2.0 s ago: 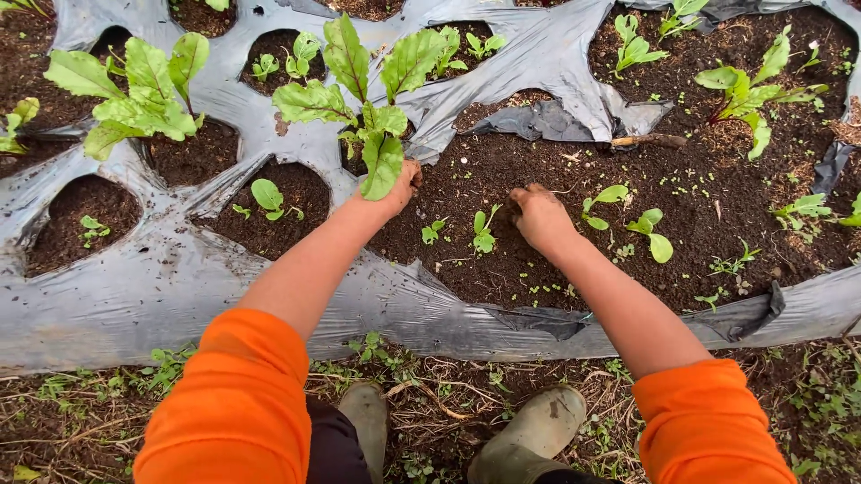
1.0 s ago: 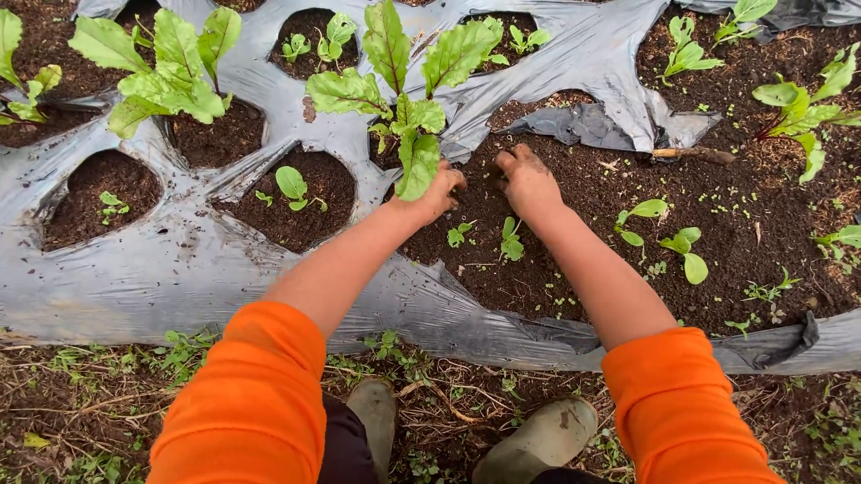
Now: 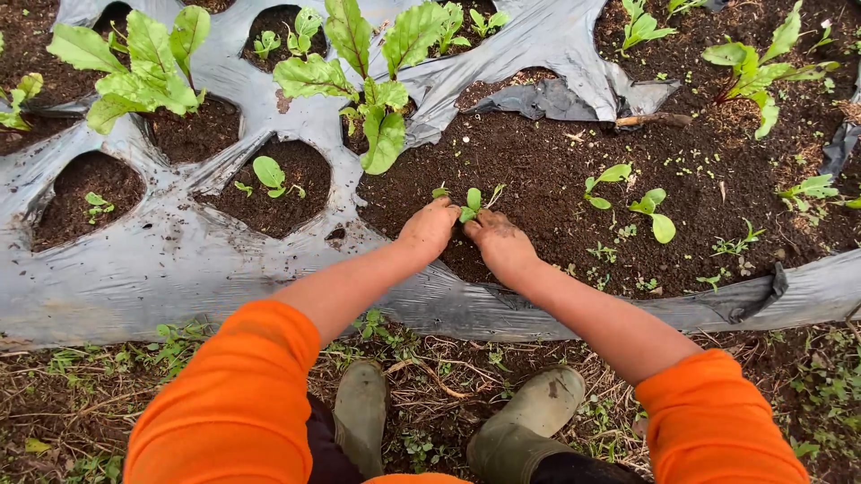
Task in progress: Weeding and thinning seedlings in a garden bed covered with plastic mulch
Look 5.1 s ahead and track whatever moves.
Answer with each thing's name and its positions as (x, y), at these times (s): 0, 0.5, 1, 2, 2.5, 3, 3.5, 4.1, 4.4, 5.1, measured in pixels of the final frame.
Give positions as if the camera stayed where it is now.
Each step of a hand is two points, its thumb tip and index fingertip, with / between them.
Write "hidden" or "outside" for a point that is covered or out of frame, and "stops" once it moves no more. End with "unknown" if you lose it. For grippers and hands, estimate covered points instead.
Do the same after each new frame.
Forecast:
small clump of weeds with soil: hidden (547, 221) (573, 222) (622, 224) (596, 214) (526, 247) hidden hidden hidden hidden
left hand: (452, 226)/(456, 218) (491, 256)/(490, 254) (526, 268)/(535, 257) (571, 274)/(575, 269) (533, 179)/(525, 178) (356, 220)/(369, 229) (280, 415)/(281, 416) (328, 246)/(339, 233) (388, 157)/(410, 153) (381, 172)/(396, 155)
right hand: (480, 240)/(471, 229) (547, 234)/(543, 217) (568, 226)/(570, 206) (623, 238)/(623, 217) (595, 226)/(589, 208) (523, 264)/(507, 255) (387, 370)/(360, 388) (482, 170)/(449, 155) (515, 155)/(488, 120) (436, 173)/(416, 159)

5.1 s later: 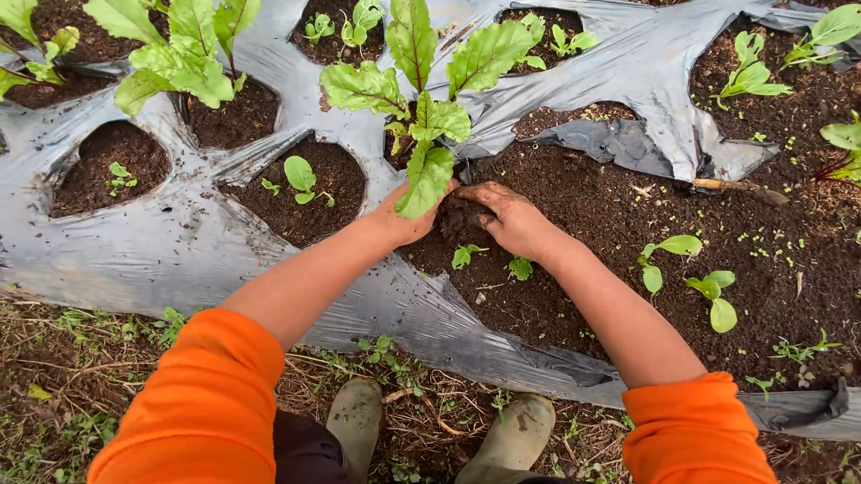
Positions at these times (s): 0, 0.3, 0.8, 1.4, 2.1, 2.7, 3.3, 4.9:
left hand: (418, 188)/(438, 172) (434, 270)/(443, 242) (469, 276)/(469, 254) (442, 253)/(438, 244) (393, 178)/(400, 168) (378, 148)/(368, 125) (391, 128)/(380, 103) (448, 178)/(454, 157)
right hand: (479, 215)/(459, 195) (514, 216)/(503, 203) (521, 294)/(529, 263) (542, 268)/(542, 244) (470, 175)/(464, 167) (460, 176)/(454, 157) (458, 154)/(464, 130) (541, 120)/(526, 104)

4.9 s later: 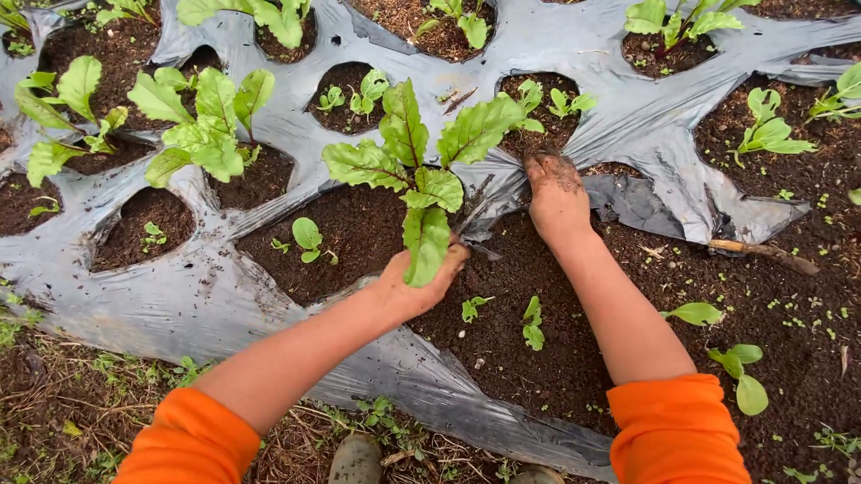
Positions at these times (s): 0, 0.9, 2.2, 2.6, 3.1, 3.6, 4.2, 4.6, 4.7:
bunch of tiny green weed sprouts: hidden hidden (586, 63) (510, 221) (478, 245) (467, 251) (480, 238) (481, 242) (480, 245)
left hand: (448, 239)/(449, 222) (464, 117)/(506, 100) (577, 72)/(589, 74) (507, 222)/(513, 213) (480, 247)/(484, 232) (469, 251)/(475, 235) (490, 241)/(485, 217) (486, 243)/(489, 229) (484, 244)/(489, 230)
right hand: (543, 181)/(528, 164) (533, 187)/(531, 157) (531, 187)/(528, 161) (522, 174)/(530, 160) (527, 129)/(528, 104) (501, 86)/(508, 98) (507, 105)/(515, 90) (522, 161)/(518, 142) (515, 164)/(506, 150)

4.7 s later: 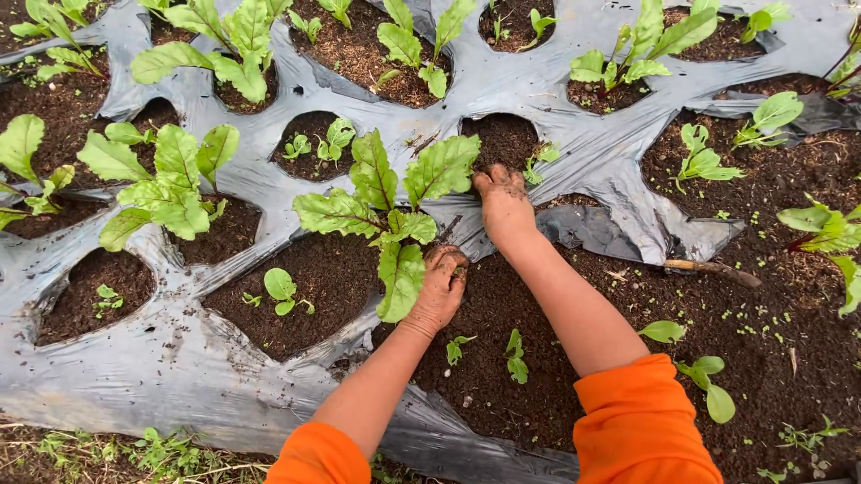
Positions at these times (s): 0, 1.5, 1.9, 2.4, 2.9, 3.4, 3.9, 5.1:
left hand: (462, 272)/(464, 257) (460, 268)/(462, 255) (463, 271)/(459, 251) (466, 270)/(463, 250) (420, 280)/(423, 278) (321, 134)/(332, 127) (350, 112)/(352, 125) (331, 173)/(330, 172)
right hand: (485, 193)/(474, 180) (530, 163)/(526, 144) (474, 207)/(467, 184) (477, 182)/(478, 156) (479, 227)/(476, 194) (466, 230)/(489, 191) (469, 262)/(487, 214) (461, 211)/(483, 185)

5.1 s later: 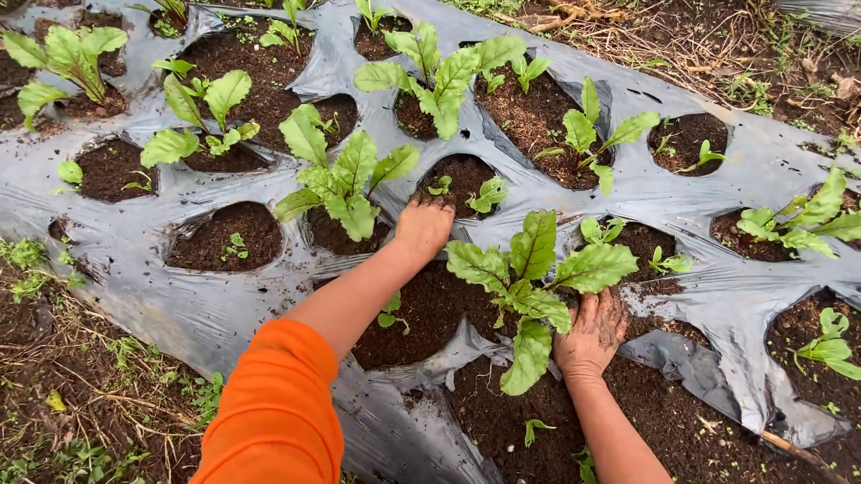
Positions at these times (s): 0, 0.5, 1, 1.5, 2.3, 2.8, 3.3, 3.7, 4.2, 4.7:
bunch of tiny green weed sprouts: hidden hidden hidden hidden hidden hidden (440, 299) (400, 338) (349, 386) (296, 436)
left hand: (447, 216)/(446, 214) (453, 229)/(453, 231) (499, 235)/(494, 225) (487, 221)/(484, 226) (434, 198)/(435, 207) (448, 215)/(448, 209) (438, 303)/(450, 296) (340, 389)/(348, 417) (246, 470)/(252, 448) (294, 446)/(305, 427)
right hand: (563, 306)/(592, 289) (560, 307)/(589, 287) (559, 308)/(591, 285) (561, 306)/(592, 284) (563, 305)/(588, 284) (566, 303)/(592, 285) (567, 313)/(577, 285) (483, 402)/(484, 360) (484, 315)/(470, 287) (354, 352)/(349, 342)

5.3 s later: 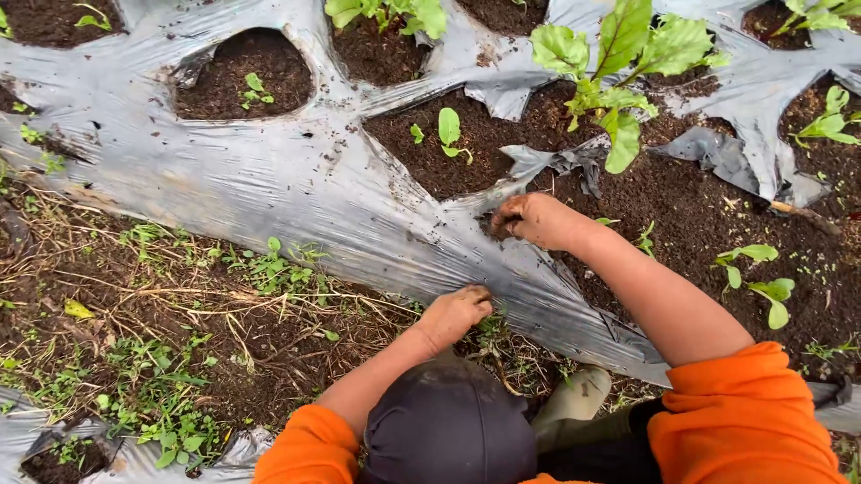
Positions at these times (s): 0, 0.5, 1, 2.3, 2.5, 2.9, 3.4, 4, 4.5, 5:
left hand: (478, 312)/(490, 302) (197, 283)/(194, 287) (326, 258)/(257, 244) (474, 193)/(486, 159) (476, 192)/(488, 158) (550, 223)/(572, 208) (696, 286)/(709, 255) (719, 331)/(719, 256) (732, 329)/(727, 251) (734, 331)/(730, 252)
right hand: (506, 228)/(498, 228) (405, 282)/(384, 272) (554, 197)/(558, 138) (775, 251)/(749, 231) outside outside (857, 294)/(851, 267) (859, 298)/(856, 265) (856, 299)/(856, 264) outside

